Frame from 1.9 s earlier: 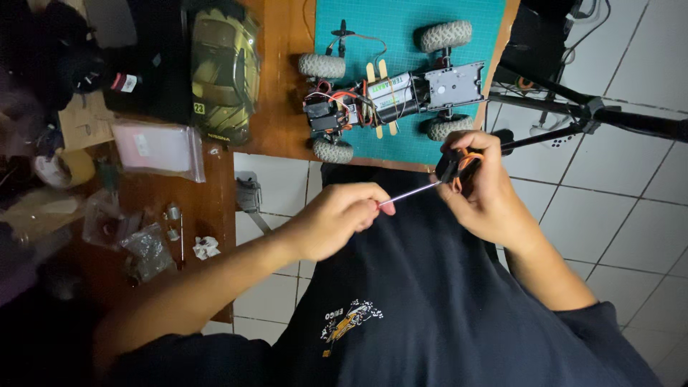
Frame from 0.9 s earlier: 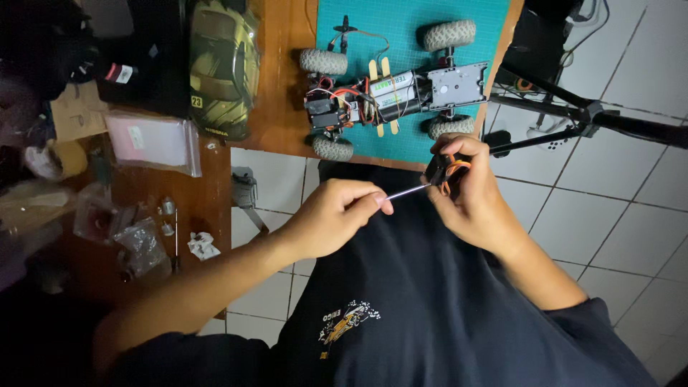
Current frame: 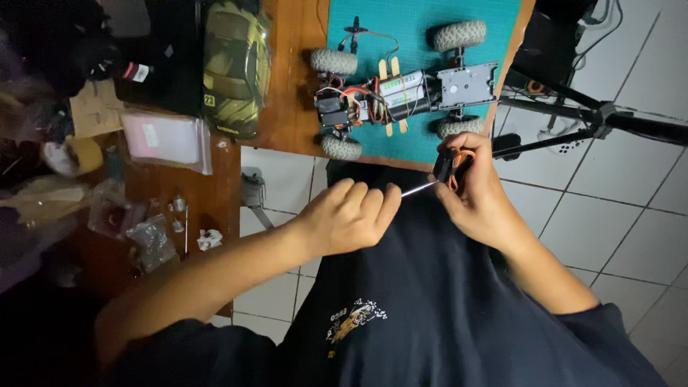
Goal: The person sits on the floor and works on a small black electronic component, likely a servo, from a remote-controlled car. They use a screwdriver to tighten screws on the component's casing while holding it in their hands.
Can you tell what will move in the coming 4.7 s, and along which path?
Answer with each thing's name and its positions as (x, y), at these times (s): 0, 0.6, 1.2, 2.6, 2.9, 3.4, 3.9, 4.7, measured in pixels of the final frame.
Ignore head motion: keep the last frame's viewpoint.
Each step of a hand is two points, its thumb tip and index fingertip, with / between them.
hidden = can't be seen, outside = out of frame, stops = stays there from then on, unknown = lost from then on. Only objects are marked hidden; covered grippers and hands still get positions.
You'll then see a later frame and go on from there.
red-handled screwdriver: (393, 198) (376, 195) (382, 196) (378, 196) (376, 202) (382, 198) (380, 207) (385, 203)
left hand: (381, 202)/(387, 185) (362, 196)/(374, 207) (376, 207)/(372, 194) (366, 211)/(370, 195) (363, 207)/(371, 221) (376, 211)/(372, 204) (370, 207)/(385, 225) (372, 210)/(383, 203)
right hand: (433, 183)/(451, 146) (424, 197)/(425, 134) (429, 185)/(433, 135) (421, 189)/(427, 137) (427, 194)/(429, 144) (427, 194)/(434, 143) (426, 196)/(432, 149) (436, 188)/(441, 138)

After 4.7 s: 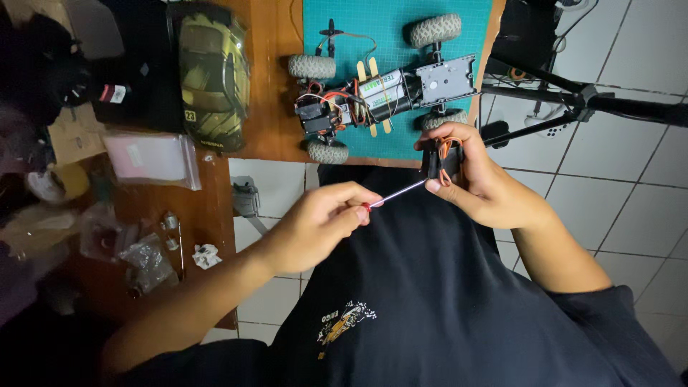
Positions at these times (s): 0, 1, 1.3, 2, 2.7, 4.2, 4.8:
black servo with orange wires: (441, 160) (447, 160) (444, 160) (455, 156) (465, 150) (467, 158) (459, 163)
red-handled screwdriver: (378, 202) (382, 198) (383, 194) (393, 192) (390, 191) (393, 204) (381, 194)
left hand: (365, 211)/(376, 202) (370, 204)/(382, 209) (378, 199)/(380, 218) (392, 206)/(388, 197) (383, 209)/(379, 201) (389, 217)/(384, 213) (383, 212)/(369, 190)
right hand: (431, 184)/(433, 133) (433, 184)/(442, 136) (430, 183)/(441, 138) (442, 180)/(457, 133) (449, 180)/(468, 127) (458, 190)/(467, 134) (448, 189)/(459, 139)

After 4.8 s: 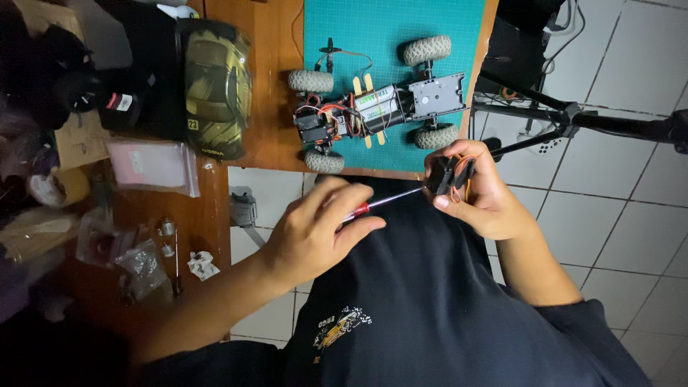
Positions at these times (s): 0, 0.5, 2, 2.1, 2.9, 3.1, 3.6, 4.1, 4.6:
black servo with orange wires: (447, 176) (445, 175) (445, 175) (446, 176) (446, 176) (444, 178) (434, 185) (433, 199) (449, 189)
left hand: (374, 222)/(360, 201) (370, 220)/(355, 213) (365, 211)/(355, 206) (362, 212)/(359, 206) (361, 202)/(346, 206) (362, 211)/(346, 205) (354, 210)/(342, 212) (366, 219)/(372, 238) (372, 218)/(372, 212)
right hand: (437, 201)/(447, 153) (434, 200)/(446, 151) (432, 200)/(445, 153) (432, 199)/(446, 151) (430, 200)/(446, 153) (430, 202)/(444, 153) (423, 207)/(434, 163) (422, 218)/(435, 184) (435, 210)/(455, 173)

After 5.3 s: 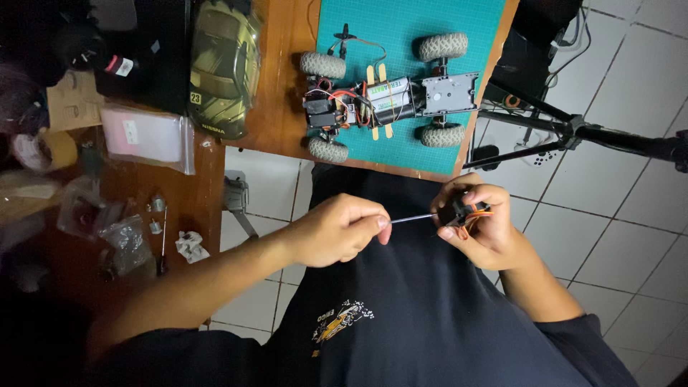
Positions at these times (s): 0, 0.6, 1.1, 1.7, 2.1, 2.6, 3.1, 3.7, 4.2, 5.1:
black servo with orange wires: (456, 211) (458, 199) (497, 183) (487, 183) (486, 180) (489, 176) (468, 191) (488, 177) (476, 176) (473, 182)
red-handled screwdriver: (388, 223) (391, 214) (411, 144) (401, 141) (400, 141) (390, 151) (396, 171) (399, 174) (403, 174) (408, 177)
long thin metal screw: hidden hidden hidden hidden hidden hidden (435, 197) (450, 190) (445, 181) (454, 187)
left hand: (384, 223)/(378, 246) (389, 217)/(381, 221) (400, 151)/(403, 141) (390, 149)/(391, 139) (390, 150)/(391, 139) (398, 173)/(393, 170) (425, 195)/(402, 192) (432, 196)/(408, 198) (431, 186)/(423, 186) (438, 192)/(428, 191)
right hand: (439, 231)/(466, 199) (444, 221)/(471, 185) (512, 211)/(506, 159) (521, 202)/(492, 160) (533, 190)/(492, 158) (461, 190)/(482, 150) (438, 200)/(460, 171) (461, 182)/(482, 151) (449, 183)/(469, 154) (443, 191)/(463, 162)

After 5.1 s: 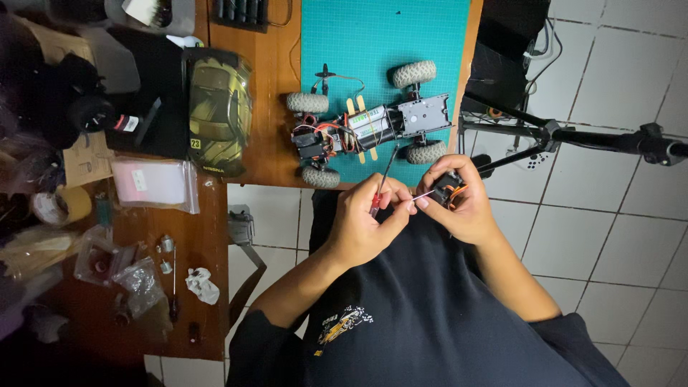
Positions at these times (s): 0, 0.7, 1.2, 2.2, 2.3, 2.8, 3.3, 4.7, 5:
black servo with orange wires: (446, 189) (448, 186) (462, 182) (458, 184) (458, 184) (456, 186) (451, 185) (434, 192) (434, 189)
red-handled screwdriver: (380, 190) (388, 187) (396, 217) (397, 212) (397, 212) (394, 214) (379, 212) (364, 213) (362, 213)
left hand: (409, 202)/(398, 201) (403, 198)/(386, 193) (388, 227)/(392, 216) (388, 224)/(392, 212) (389, 225)/(391, 211) (388, 225)/(391, 211) (371, 212)/(369, 206) (350, 216)/(352, 219) (360, 219)/(352, 211)
right hand: (419, 200)/(435, 171) (426, 202)/(442, 172) (436, 193)/(455, 172) (433, 195)/(451, 175) (432, 195)/(450, 175) (430, 196)/(447, 177) (425, 194)/(444, 174) (412, 195)/(428, 181) (411, 195)/(427, 180)

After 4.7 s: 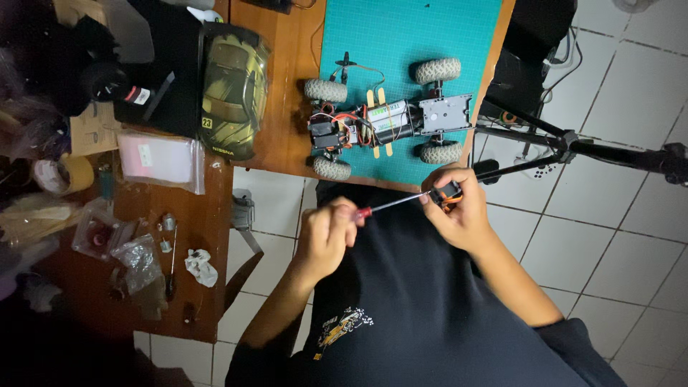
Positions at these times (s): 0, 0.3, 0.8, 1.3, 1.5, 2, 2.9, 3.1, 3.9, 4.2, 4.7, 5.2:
black servo with orange wires: (445, 195) (445, 191) (451, 194) (453, 195) (453, 199) (449, 198) (453, 202) stops
red-handled screwdriver: (372, 211) (374, 211) (377, 212) (378, 215) (376, 213) (374, 212) (378, 221) (379, 218) (381, 217) (385, 217) (383, 224) (386, 227)
left hand: (358, 213)/(359, 216) (372, 217)/(363, 208) (374, 217)/(366, 207) (371, 220)/(363, 211) (363, 216)/(364, 208) (370, 216)/(365, 206) (366, 217)/(367, 236) (375, 224)/(365, 221) (374, 219)/(377, 222) (374, 213)/(377, 216) (369, 218)/(379, 240) (383, 227)/(389, 236)
right hand: (422, 196)/(440, 183) (420, 195)/(439, 182) (426, 192)/(446, 181) (427, 197)/(455, 180) (426, 198)/(458, 184) (425, 197)/(453, 182) (425, 198)/(460, 186) (428, 197)/(461, 182) (425, 197)/(461, 188) (425, 195)/(453, 183) (425, 204)/(450, 196) (428, 198)/(449, 192)

